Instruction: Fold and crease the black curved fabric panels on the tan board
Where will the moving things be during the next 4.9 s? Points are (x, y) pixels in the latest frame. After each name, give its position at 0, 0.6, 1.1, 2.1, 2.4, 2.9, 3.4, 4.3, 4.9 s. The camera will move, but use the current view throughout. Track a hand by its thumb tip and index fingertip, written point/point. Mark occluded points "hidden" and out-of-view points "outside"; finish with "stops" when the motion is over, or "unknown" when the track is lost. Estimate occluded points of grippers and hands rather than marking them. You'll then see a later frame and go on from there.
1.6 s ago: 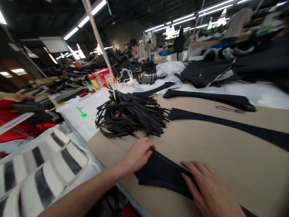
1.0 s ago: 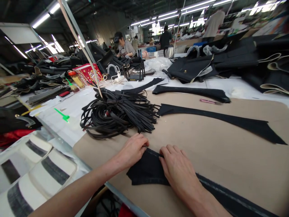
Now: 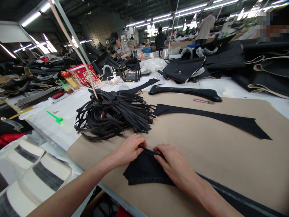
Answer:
black curved fabric panel: (199, 182) (192, 179) (193, 182) (191, 183) (191, 184) (206, 190) (205, 190) (217, 196) (228, 202)
left hand: (140, 148)/(145, 149) (143, 150)/(145, 152) (136, 155)/(144, 153) (147, 162)/(161, 160) (151, 165)/(165, 163) (159, 169)/(171, 167) (166, 171)/(182, 172) (184, 183)/(206, 183) (203, 192)/(221, 191)
right hand: (158, 154)/(154, 153) (157, 157)/(155, 160) (159, 164)/(154, 161) (183, 177)/(179, 172) (184, 178)/(179, 171) (206, 184)/(208, 190) (215, 194)/(208, 190) (242, 209)/(235, 206) outside/(249, 212)

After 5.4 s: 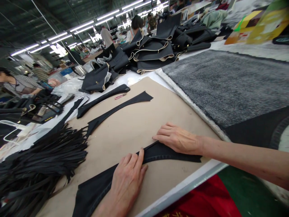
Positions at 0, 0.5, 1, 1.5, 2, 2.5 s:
left hand: (143, 164)/(143, 150) (144, 162)/(146, 148) (151, 159)/(152, 146) (156, 154)/(157, 148) (163, 152)/(164, 138) (170, 151)/(170, 136)
right hand: (160, 142)/(154, 141) (166, 138)/(162, 141) (174, 141)/(161, 139) (177, 134)/(167, 133) (181, 134)/(174, 135) (186, 135)/(175, 135)

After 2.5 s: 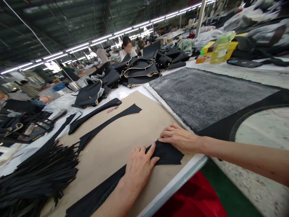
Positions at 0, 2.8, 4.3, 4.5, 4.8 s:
black curved fabric panel: (130, 167) (118, 150) (114, 119) stops
left hand: (156, 158)/(155, 144) (69, 176)/(71, 169) unknown
right hand: (168, 141)/(159, 142) (150, 130)/(153, 130) (164, 111)/(159, 109) (226, 123)/(220, 119) (246, 142)/(231, 132)

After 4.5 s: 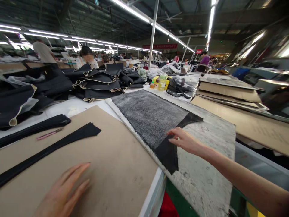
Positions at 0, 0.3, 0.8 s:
black curved fabric panel: (179, 128) (179, 128) (182, 133)
left hand: (83, 181)/(87, 166) (145, 180)/(151, 168) (164, 193)/(173, 187)
right hand: (170, 138)/(166, 135) (181, 152)/(173, 145) (180, 159)/(177, 162)

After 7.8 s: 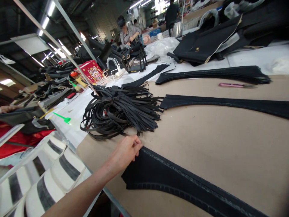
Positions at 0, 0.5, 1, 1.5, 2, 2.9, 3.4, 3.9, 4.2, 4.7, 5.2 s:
black curved fabric panel: (203, 190) (213, 201) outside outside (213, 198) (212, 194) (212, 194) (212, 193) (211, 193) (215, 195) (228, 208)
left hand: (143, 143)/(141, 149) (143, 144)/(140, 142) (191, 194)/(224, 203) outside/(231, 215) outside/(228, 215) outside/(227, 215) outside/(226, 213) outside/(227, 213) outside/(227, 214) outside/(226, 211) (206, 215)/(223, 200)

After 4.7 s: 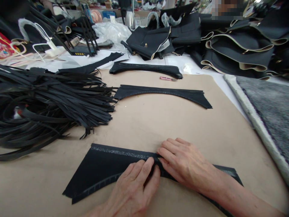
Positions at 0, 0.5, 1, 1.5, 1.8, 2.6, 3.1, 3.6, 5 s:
black curved fabric panel: (154, 160) (160, 165) (151, 165) (151, 167) (150, 166) (150, 169) (150, 169) (153, 167) (160, 169)
left hand: (148, 183)/(159, 168) (147, 178)/(158, 161) (100, 160)/(109, 150) (93, 147)/(99, 146) (90, 147)/(93, 150) (86, 162)/(96, 155) (94, 164)/(111, 154) (99, 165)/(117, 156) (127, 172)/(144, 162)
right hand: (161, 157)/(162, 160) (176, 165)/(162, 162) (189, 170)/(174, 164) (118, 150)/(117, 149) (117, 147)/(115, 150) (117, 160)/(110, 161) (117, 161)/(112, 158) (141, 165)/(138, 161) (167, 169)/(163, 168)

